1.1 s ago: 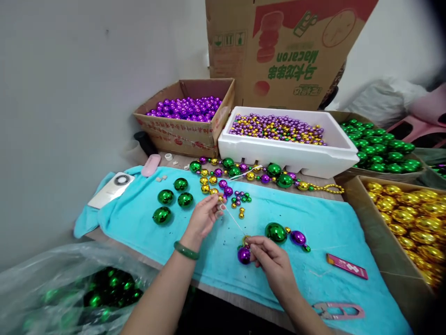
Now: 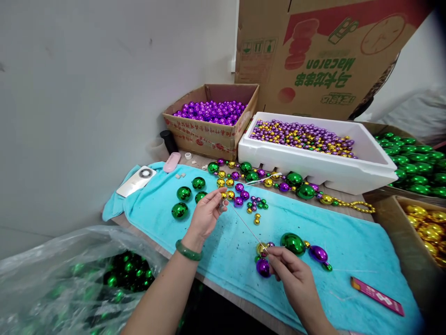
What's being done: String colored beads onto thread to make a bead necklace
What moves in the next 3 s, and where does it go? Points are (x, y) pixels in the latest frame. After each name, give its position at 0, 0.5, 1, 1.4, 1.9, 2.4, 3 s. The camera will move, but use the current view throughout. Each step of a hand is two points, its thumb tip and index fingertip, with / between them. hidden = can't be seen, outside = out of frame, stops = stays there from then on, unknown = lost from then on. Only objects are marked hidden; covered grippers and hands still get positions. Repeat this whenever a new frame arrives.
long metal beading needle: (246, 226) (261, 228) (249, 230) (245, 229) (247, 229) (248, 232) hidden
large green bead: (201, 197) (199, 197) (216, 199) (217, 197) (219, 199) (229, 212) (246, 231)
medium purple bead: (264, 267) (262, 264) (262, 266) (263, 268) (268, 270) (263, 269) (251, 259)
small gold bead: (224, 195) (263, 249) (269, 246) (270, 246) (270, 246) (268, 246) (260, 246)
left hand: (222, 194)/(225, 190) (214, 204)/(212, 193) (223, 205)/(215, 191) (225, 206)/(216, 188) (224, 208)/(221, 190) (237, 216)/(222, 191) (252, 235)/(251, 214)
right hand: (268, 255)/(263, 255) (268, 249)/(267, 252) (265, 253)/(264, 258) (266, 254)/(264, 260) (269, 253)/(267, 259) (266, 253)/(263, 255) (263, 248)/(260, 246)

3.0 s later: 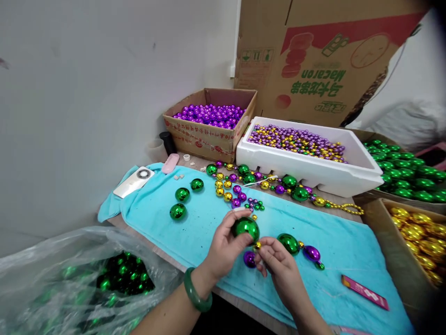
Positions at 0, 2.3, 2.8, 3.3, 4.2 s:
long metal beading needle: hidden hidden hidden (191, 176) (103, 151)
partly strung bead necklace: (289, 244) (265, 240) (263, 241) (329, 260) (324, 253)
large green bead: (245, 231) (217, 232) (217, 226) (269, 240) hidden
medium purple bead: (249, 259) (234, 232) (234, 233) (293, 249) (293, 240)
small gold bead: (258, 246) (227, 234) (226, 231) (281, 245) hidden
right hand: (260, 247)/(258, 245) (338, 270)/(326, 265) (343, 262)/(337, 261) (382, 253)/(373, 251) (250, 235)/(246, 222)

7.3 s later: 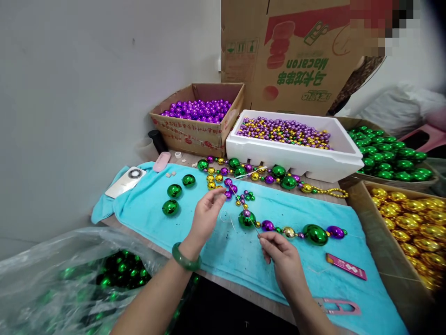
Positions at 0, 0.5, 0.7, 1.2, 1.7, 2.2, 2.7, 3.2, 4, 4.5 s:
long metal beading needle: (244, 210) (249, 208) (247, 207) (249, 203) (247, 206) (241, 212) (236, 212) (238, 214) (244, 220) (246, 221)
small purple bead: (227, 190) (258, 221) (258, 220) (258, 221) (257, 221) (253, 227) (253, 230) (254, 230) stops
medium gold bead: (212, 186) (212, 186) (212, 186) (212, 186) (211, 186) (208, 186) (211, 189) (218, 197) (225, 202) (231, 204)
right hand: (260, 239)/(260, 239) (261, 228)/(261, 227) (260, 228)/(260, 227) (260, 228)/(261, 228) (259, 228)/(259, 228) (256, 233)/(255, 234) (257, 235)/(256, 237) stops

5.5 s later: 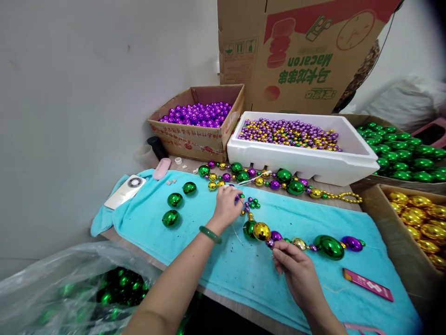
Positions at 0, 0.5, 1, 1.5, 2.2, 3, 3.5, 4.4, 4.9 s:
long metal beading needle: (254, 221) (246, 218) (248, 222) (252, 219) (243, 218) (246, 223) (263, 226) (247, 224) (246, 226)
medium gold bead: (261, 232) (258, 232) (256, 234) (261, 229) (255, 232) (255, 232) (268, 237) (257, 235) (256, 238)
small green bead: hidden (226, 198) (232, 206) (253, 219) (247, 222) (246, 223) (264, 227) (249, 226) (247, 228)
medium purple bead: (230, 204) (230, 204) (231, 203) (232, 203) (221, 197) (231, 210) (258, 215) (239, 215) (237, 219)
small gold bead: hidden hidden hidden hidden (242, 213) (242, 213) (242, 213) (222, 199) (228, 209)
left hand: (243, 200)/(244, 197) (227, 200)/(229, 192) (230, 204)/(234, 199) (236, 208)/(236, 201) (217, 194)/(220, 195) (235, 213)/(230, 197) (237, 209)/(240, 209) (221, 199)/(226, 196) (228, 207)/(229, 204)

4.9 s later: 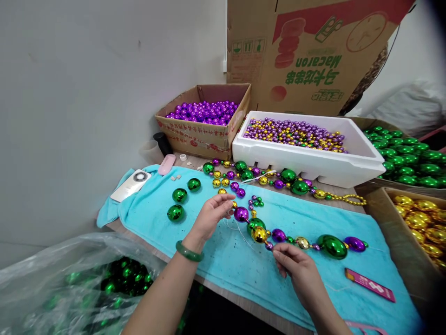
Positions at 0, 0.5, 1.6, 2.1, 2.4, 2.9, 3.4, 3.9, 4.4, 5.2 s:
long metal beading needle: (250, 222) (244, 224) (250, 202) (278, 134) (364, 81) (276, 219) (258, 241) (257, 238) (261, 239) (263, 238)
partly strung bead necklace: (302, 243) (305, 251) (266, 244) (311, 273) (324, 287) (300, 247) (300, 243) (299, 241) (298, 239) (297, 238)
large green bead: (176, 213) (176, 213) (175, 210) (245, 272) (262, 276) (230, 225) (225, 213) (221, 210) (235, 218) (241, 219)
small purple bead: (269, 246) hidden (251, 267) (257, 257) (251, 245) (244, 230) stops
medium gold bead: (259, 234) (255, 259) (253, 270) (277, 262) (303, 270) (284, 281) (264, 281) stops
small green bead: (251, 224) (252, 251) hidden hidden hidden hidden (275, 283) (274, 278) (276, 280) (276, 281)
medium purple bead: (241, 215) (249, 239) (264, 260) (291, 249) (324, 251) (291, 272) (283, 281) (283, 276) (279, 269) (278, 269)
small gold bead: (233, 205) (247, 230) (267, 254) (299, 240) (331, 236) (296, 269) hidden hidden hidden (278, 257)
left hand: (234, 203)/(234, 200) (246, 215)/(245, 216) (184, 210)/(173, 201) (249, 281)/(254, 230) (273, 287)/(271, 250) (233, 227)/(234, 212) (220, 208)/(225, 205) (219, 209)/(219, 198) (241, 229)/(227, 198) (249, 234)/(231, 195)
right hand: (273, 250)/(273, 253) (269, 258)/(268, 254) (275, 245)/(272, 241) (317, 219)/(316, 216) (379, 203)/(384, 201) (308, 254)/(303, 250) (282, 266)/(279, 266) (284, 265)/(281, 265) (280, 258)/(279, 259) (280, 254)/(279, 256)

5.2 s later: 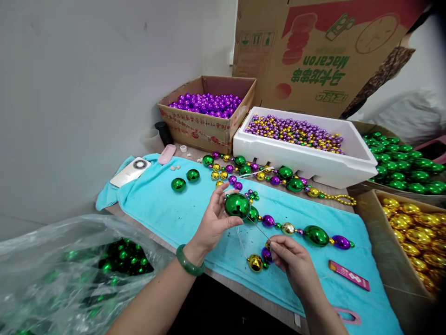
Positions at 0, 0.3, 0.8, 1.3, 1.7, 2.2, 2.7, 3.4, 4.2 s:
long metal beading needle: (256, 227) (258, 227) (265, 231) (275, 205) (273, 206) (255, 213) (253, 213) (257, 210) (248, 212)
partly strung bead necklace: (288, 228) (288, 228) (290, 227) (301, 229) (302, 228) (291, 228) stops
large green bead: (237, 207) (238, 206) (252, 217) (283, 224) (283, 226) (269, 231) (267, 232) (268, 227) (263, 231)
small gold bead: (269, 245) (270, 244) (267, 242) (278, 245) (281, 244) hidden hidden hidden hidden
small purple bead: hidden hidden hidden (247, 198) (247, 194) (235, 186) (236, 191) (260, 211) (251, 215)
left hand: (244, 220)/(229, 185) (246, 219)/(234, 194) (262, 231)/(249, 205) (243, 197)/(246, 196) (247, 197)/(249, 194) (233, 187)/(237, 185) (235, 191)/(239, 188) (225, 191)/(226, 183) (223, 180)/(233, 183)
right hand: (271, 242)/(270, 244) (271, 240)/(269, 242) (271, 239)/(270, 242) (287, 236)/(288, 239) (290, 237)/(290, 242) (279, 242)/(279, 247) (277, 243)/(277, 248) (275, 237)/(276, 243) (272, 240)/(273, 246)

